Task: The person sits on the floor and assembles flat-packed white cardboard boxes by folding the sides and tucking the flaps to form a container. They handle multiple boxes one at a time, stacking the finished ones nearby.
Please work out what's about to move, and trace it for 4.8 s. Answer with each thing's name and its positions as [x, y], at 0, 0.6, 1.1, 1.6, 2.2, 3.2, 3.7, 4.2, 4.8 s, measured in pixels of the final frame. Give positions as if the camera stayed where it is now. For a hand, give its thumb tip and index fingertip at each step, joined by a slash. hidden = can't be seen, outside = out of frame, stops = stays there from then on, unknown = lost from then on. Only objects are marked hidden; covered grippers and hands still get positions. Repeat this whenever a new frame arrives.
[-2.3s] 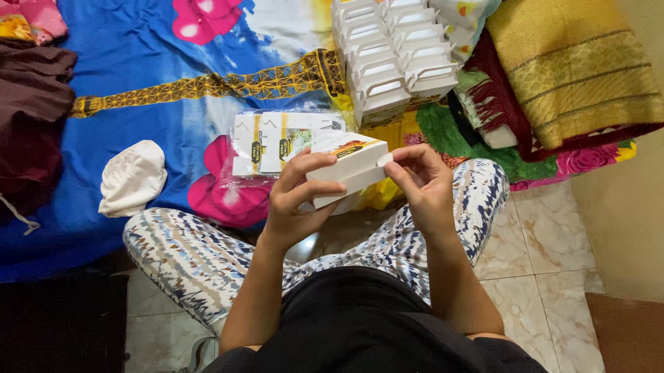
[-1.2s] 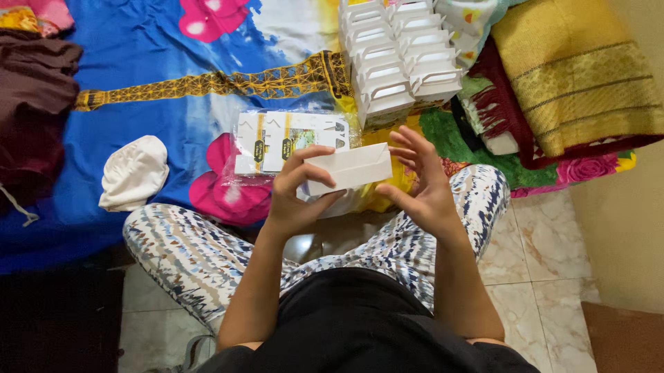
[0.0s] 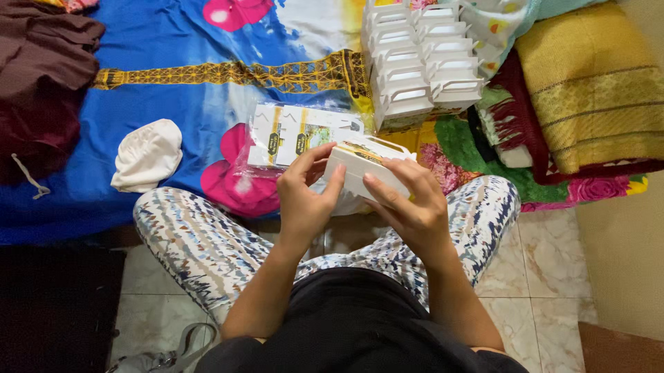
white printed cardboard box with handles: [366, 170] [366, 166] [366, 184] [360, 183] [375, 174] [328, 132] [375, 146] [383, 186] [366, 175]
left hand: [341, 167]/[334, 143] [329, 173]/[326, 153] [331, 171]/[339, 153] [318, 171]/[329, 159] [358, 195]/[331, 148] [275, 136]/[295, 121] [333, 153]/[318, 131] [365, 198]/[361, 154] [329, 186]/[303, 148]
right hand: [368, 198]/[368, 176] [366, 205]/[363, 184] [371, 211]/[415, 178] [375, 204]/[395, 179] [389, 195]/[426, 165] [418, 172]/[454, 132] [419, 163]/[414, 149] [424, 176]/[419, 154] [403, 228]/[426, 177]

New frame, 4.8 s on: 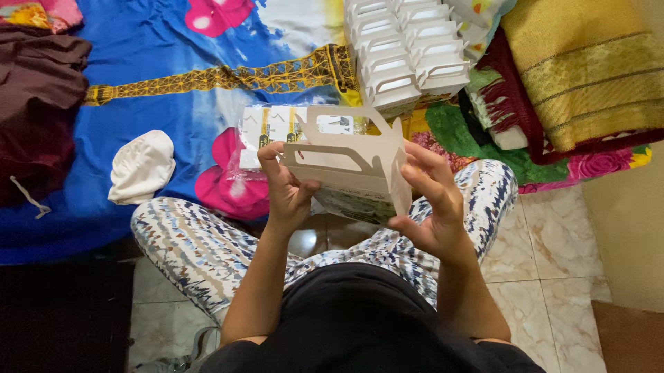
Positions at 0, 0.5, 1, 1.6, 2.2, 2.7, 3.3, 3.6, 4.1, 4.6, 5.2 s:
white printed cardboard box with handles: [348, 171] [354, 174] [368, 181] [367, 179] [362, 187] [361, 186] [360, 188] [360, 190] [358, 187] [360, 185] [343, 140]
left hand: [313, 184]/[286, 148] [325, 194]/[295, 154] [348, 203]/[325, 188] [346, 207]/[331, 165] [342, 188]/[334, 156] [335, 178]/[314, 154] [339, 176]/[327, 160] [339, 174]/[334, 159] [334, 168]/[333, 169] [347, 188]/[339, 159] [347, 178]/[313, 185]
right hand: [387, 222]/[405, 169] [382, 205]/[401, 174] [401, 202]/[443, 164] [386, 202]/[403, 166] [382, 213]/[404, 169] [387, 207]/[412, 166] [394, 186]/[399, 171] [394, 184]/[397, 175] [391, 184]/[385, 176] [399, 177]/[395, 167] [353, 204]/[409, 133]

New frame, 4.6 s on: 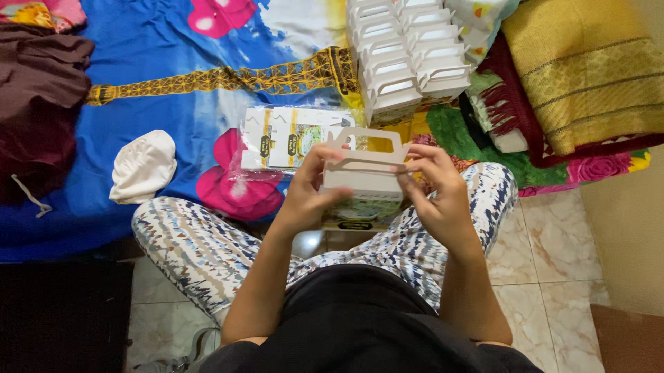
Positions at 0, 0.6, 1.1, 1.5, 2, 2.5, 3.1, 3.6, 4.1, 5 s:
white printed cardboard box with handles: [363, 184] [347, 140] [365, 150] [362, 174] [360, 174] [360, 181] [359, 185] [361, 188] [362, 190] [358, 196]
left hand: [350, 188]/[342, 159] [350, 178]/[317, 184] [370, 188]/[344, 159] [332, 170]/[327, 133] [338, 169]/[328, 150] [332, 170]/[331, 165] [329, 166]/[318, 135] [330, 164]/[332, 152] [333, 162]/[335, 151] [347, 172]/[350, 161]
right hand: [401, 177]/[397, 167] [356, 203]/[412, 133] [376, 173]/[436, 126] [380, 190]/[411, 132] [389, 170]/[389, 163] [393, 178]/[388, 171] [395, 166]/[399, 151] [397, 170]/[397, 157] [399, 167]/[398, 160] [378, 167]/[377, 154]

